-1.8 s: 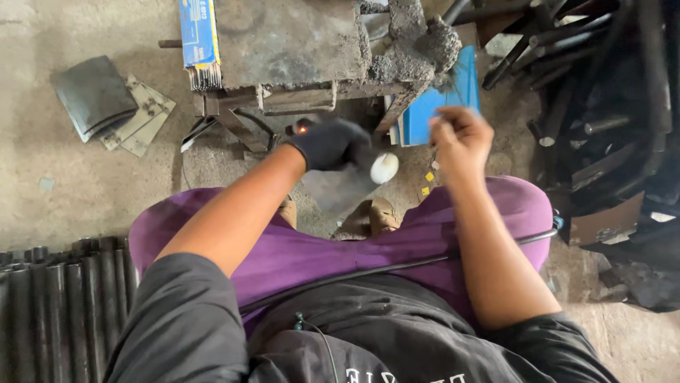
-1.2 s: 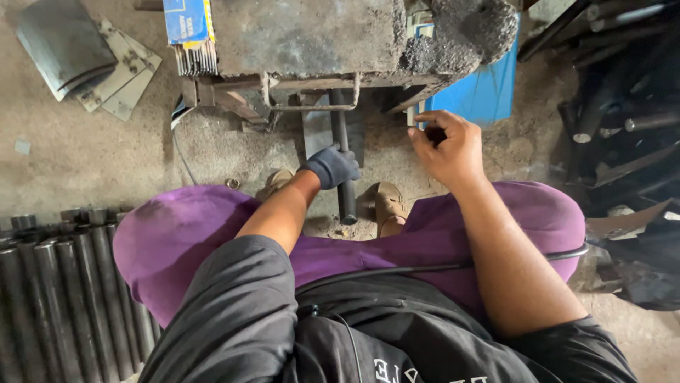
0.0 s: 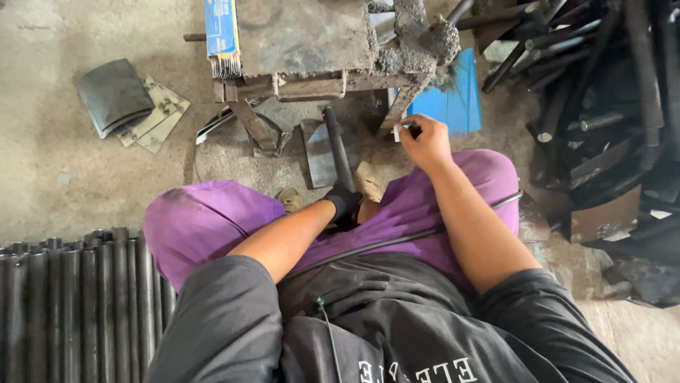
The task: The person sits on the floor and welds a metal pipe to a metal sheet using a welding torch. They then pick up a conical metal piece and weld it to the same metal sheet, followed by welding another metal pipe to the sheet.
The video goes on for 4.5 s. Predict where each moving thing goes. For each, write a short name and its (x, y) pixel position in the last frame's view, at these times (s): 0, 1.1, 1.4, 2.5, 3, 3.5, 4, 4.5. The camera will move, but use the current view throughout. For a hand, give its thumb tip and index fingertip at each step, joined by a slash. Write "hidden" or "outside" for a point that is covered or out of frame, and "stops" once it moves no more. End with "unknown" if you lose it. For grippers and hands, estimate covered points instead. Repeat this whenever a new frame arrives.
left hand: (365, 207)/(355, 199) (365, 161)/(362, 171) (359, 167)/(357, 175) (304, 120)/(263, 117) (355, 175)/(323, 152) (351, 167)/(349, 172) (354, 179)/(355, 185) (352, 168)/(344, 179)
right hand: (400, 129)/(403, 124) (407, 123)/(410, 117) (406, 126)/(409, 120) (414, 131)/(417, 123) (415, 131)/(418, 124) (414, 133)/(417, 128) stops

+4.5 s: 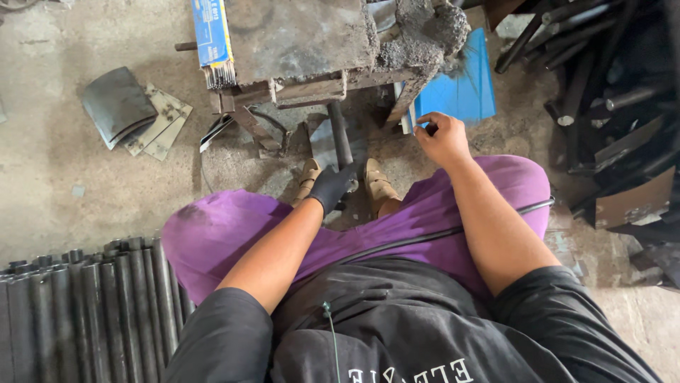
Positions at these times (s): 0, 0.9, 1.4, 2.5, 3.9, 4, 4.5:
left hand: (355, 164)/(348, 176) (300, 155)/(279, 136) (288, 155)/(256, 126) (352, 178)/(360, 167) (310, 161)/(295, 116) (309, 161)/(293, 118) (352, 184)/(361, 158)
right hand: (417, 129)/(420, 121) (417, 131)/(422, 123) (417, 132)/(421, 124) (427, 136)/(432, 129) (434, 115)/(438, 106) (437, 112)/(440, 102) (438, 105)/(442, 98)

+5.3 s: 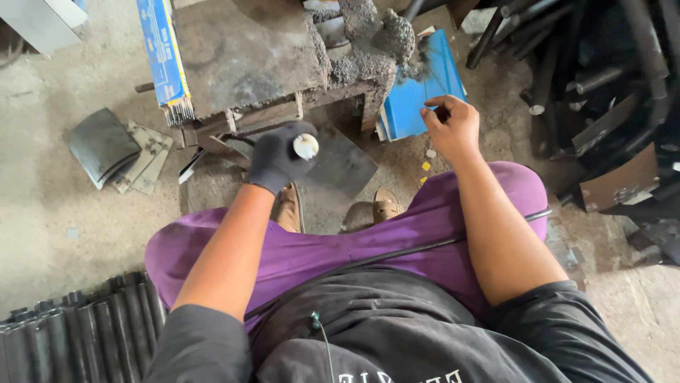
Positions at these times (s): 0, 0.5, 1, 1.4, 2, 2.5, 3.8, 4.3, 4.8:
steel pipe with welded square blade: (313, 154) (254, 191) (221, 139) (185, 83) (180, 106) (146, 117) (274, 22) (210, 25) (281, 33)
left hand: (315, 152)/(312, 135) (194, 49)/(158, 33) unknown
right hand: (425, 111)/(429, 105) (441, 99)/(440, 98) (449, 90)/(447, 88) (439, 94)/(438, 94) (428, 99)/(429, 95) (423, 110)/(428, 102) (324, 125)/(334, 72) (329, 122)/(331, 61) (354, 82)/(370, 47)

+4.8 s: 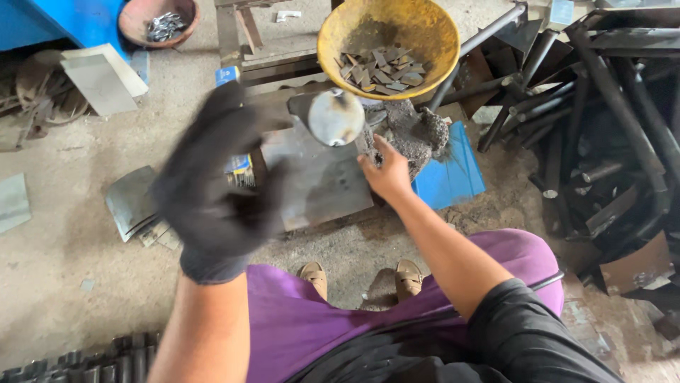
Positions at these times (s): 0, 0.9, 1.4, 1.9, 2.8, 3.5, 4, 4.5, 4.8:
steel pipe with welded square blade: (319, 128) (312, 142) stops
welding electrode holder with cable: hidden hidden hidden hidden hidden (540, 125) (375, 150) hidden hidden
small flat metal piece: hidden hidden (407, 86) (363, 211) (331, 191) (315, 185) (303, 160) (291, 138) (291, 138)
left hand: (276, 155)/(249, 126) (266, 192)/(260, 189) (259, 176)/(252, 177) (365, 216)/(365, 208) (333, 203)/(334, 201) (319, 196)/(317, 194) (300, 147)/(293, 146) stops
right hand: (364, 160)/(376, 134) (413, 100)/(416, 92) (405, 92)/(408, 79) (374, 205)/(371, 197) (545, 266)/(526, 270) (587, 112)/(533, 113) (391, 136)/(374, 149) (395, 137)/(372, 134) (397, 150)/(374, 138)

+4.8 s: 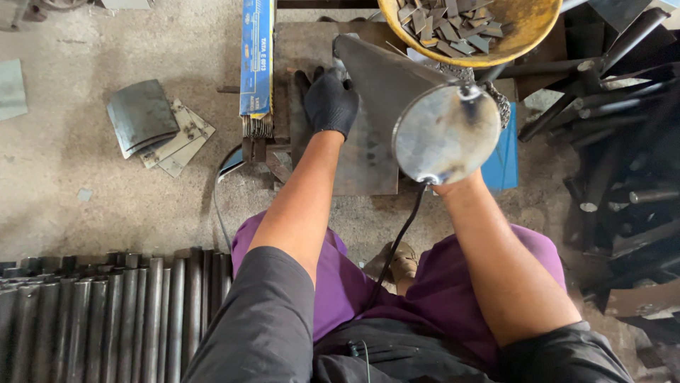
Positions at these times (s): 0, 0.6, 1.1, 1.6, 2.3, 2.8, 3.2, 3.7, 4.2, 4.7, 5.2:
welding electrode holder with cable: hidden hidden (428, 111) (418, 122) (409, 129) (399, 130) (401, 125) (397, 134) stops
small flat metal piece: (340, 70) (338, 76) hidden hidden hidden hidden hidden (332, 82) (332, 82) hidden hidden
left hand: (349, 80)/(345, 76) (352, 85)/(346, 82) (332, 93)/(345, 92) (330, 105)/(348, 102) (311, 153)/(312, 163) (343, 87)/(339, 79) (335, 86)/(329, 82) (333, 91)/(327, 87) (336, 89)/(330, 84) stops
right hand: (468, 123)/(443, 100) (458, 125)/(426, 115) (437, 116)/(409, 121) (429, 115)/(407, 129) (419, 120)/(406, 128) (399, 126)/(395, 118) (397, 128)/(398, 116) (403, 126)/(393, 132) (399, 125)/(387, 127) stops

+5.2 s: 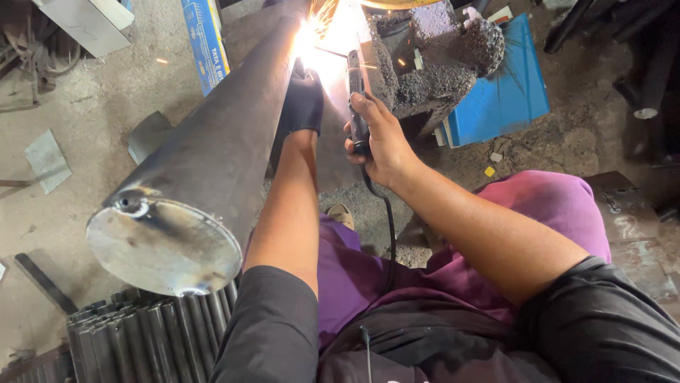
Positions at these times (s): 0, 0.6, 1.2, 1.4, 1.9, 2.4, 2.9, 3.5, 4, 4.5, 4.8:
welding electrode holder with cable: (358, 104) (383, 91) (424, 76) (419, 60) (396, 69) (384, 77) (369, 84) (361, 98) (362, 99) (378, 94) (380, 84)
left hand: (301, 64)/(294, 58) (306, 64)/(295, 51) (294, 68)/(282, 55) (297, 71)/(281, 46) (315, 65)/(293, 40) (287, 79)/(301, 48) (273, 102)/(303, 69) (247, 119)/(294, 80) (280, 118)/(265, 90) (302, 97)/(278, 71) (318, 85)/(297, 59)
right hand: (357, 97)/(352, 96) (389, 78)/(382, 84) (432, 68)/(403, 77) (427, 70)/(382, 74) (422, 110)/(394, 103) (400, 97)/(378, 98) (377, 111)/(362, 101) (368, 103)/(336, 121) (369, 104)/(348, 116) (382, 92)/(361, 102) (386, 91)/(352, 111)

